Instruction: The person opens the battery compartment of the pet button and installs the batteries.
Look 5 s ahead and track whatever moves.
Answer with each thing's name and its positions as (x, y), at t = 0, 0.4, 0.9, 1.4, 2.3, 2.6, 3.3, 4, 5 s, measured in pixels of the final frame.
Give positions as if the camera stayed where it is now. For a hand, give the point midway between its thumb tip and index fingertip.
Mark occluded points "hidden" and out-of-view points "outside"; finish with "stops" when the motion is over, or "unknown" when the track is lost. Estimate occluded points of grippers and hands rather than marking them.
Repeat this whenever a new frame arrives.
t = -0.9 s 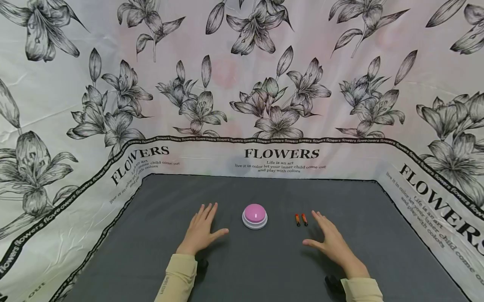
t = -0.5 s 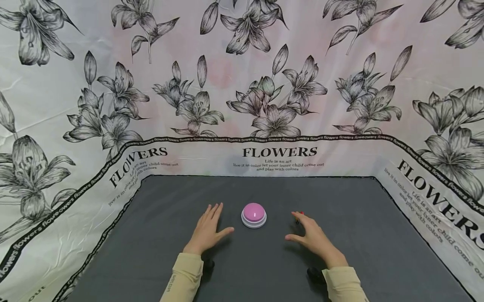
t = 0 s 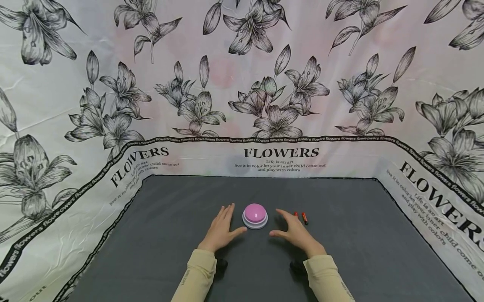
pink and white pet button: (255, 216) (255, 216) (255, 216) (255, 215) (252, 207) (251, 200) (254, 209) (257, 207) (255, 217)
left hand: (244, 215) (250, 211) (251, 213) (254, 214) (252, 204) (249, 197) (248, 202) (255, 202) (258, 216)
right hand: (276, 220) (270, 216) (267, 217) (265, 215) (264, 206) (265, 200) (265, 211) (268, 209) (265, 218)

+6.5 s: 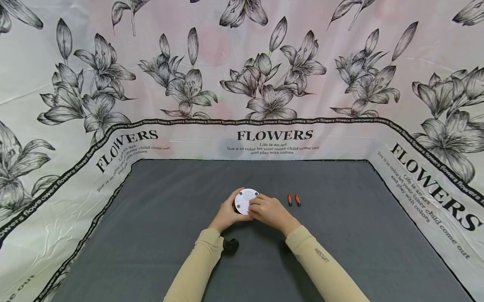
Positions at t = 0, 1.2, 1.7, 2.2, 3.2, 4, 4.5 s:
white battery cover: (247, 206) (247, 206) (246, 206) (249, 206) (326, 206) stops
right hand: (252, 211) (252, 209) (253, 209) (256, 208) (331, 206) (324, 199) (306, 195)

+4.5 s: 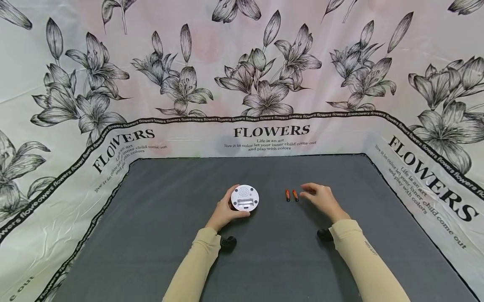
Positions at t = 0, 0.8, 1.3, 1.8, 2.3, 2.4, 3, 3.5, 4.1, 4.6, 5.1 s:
red and black battery: (296, 195) (295, 194) (293, 193) (287, 192) (251, 197) (247, 199) (242, 200) stops
right hand: (303, 190) (296, 192) (296, 195) (288, 191) (254, 198) (251, 200) (246, 202) (255, 195) stops

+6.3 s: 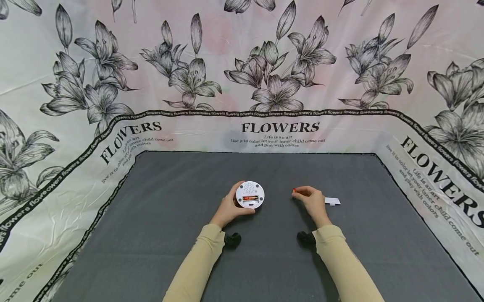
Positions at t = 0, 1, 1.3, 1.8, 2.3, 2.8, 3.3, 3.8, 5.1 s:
red and black battery: (294, 193) (294, 194) (294, 193) (276, 186) (265, 185) (251, 197) (250, 200) (251, 200) hidden
right hand: (296, 191) (297, 194) (297, 193) (279, 187) (266, 184) (255, 195) (253, 201) stops

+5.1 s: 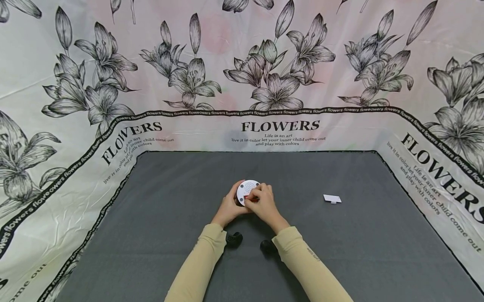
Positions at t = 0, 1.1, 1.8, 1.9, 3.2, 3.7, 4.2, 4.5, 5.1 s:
white battery cover: (332, 199) (332, 199) (332, 199) (332, 199) (333, 198) (334, 199) (332, 198) (324, 194) (291, 192)
right hand: (251, 201) (254, 198) (298, 193) (308, 193) (335, 197) (335, 199) (333, 199) (325, 195) (293, 194)

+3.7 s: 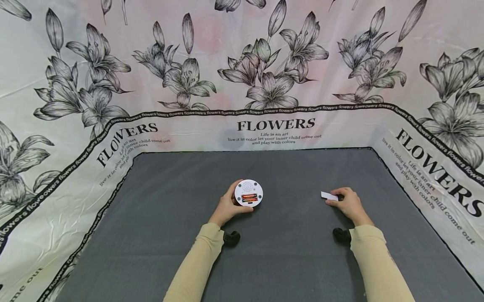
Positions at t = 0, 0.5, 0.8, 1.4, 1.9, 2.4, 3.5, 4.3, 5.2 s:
white battery cover: (330, 196) (328, 195) (320, 192) (287, 190) (263, 193) (251, 198) stops
right hand: (331, 197) (329, 196) (321, 193) (290, 192) (266, 194) (255, 199) (253, 200) (254, 199) (256, 196)

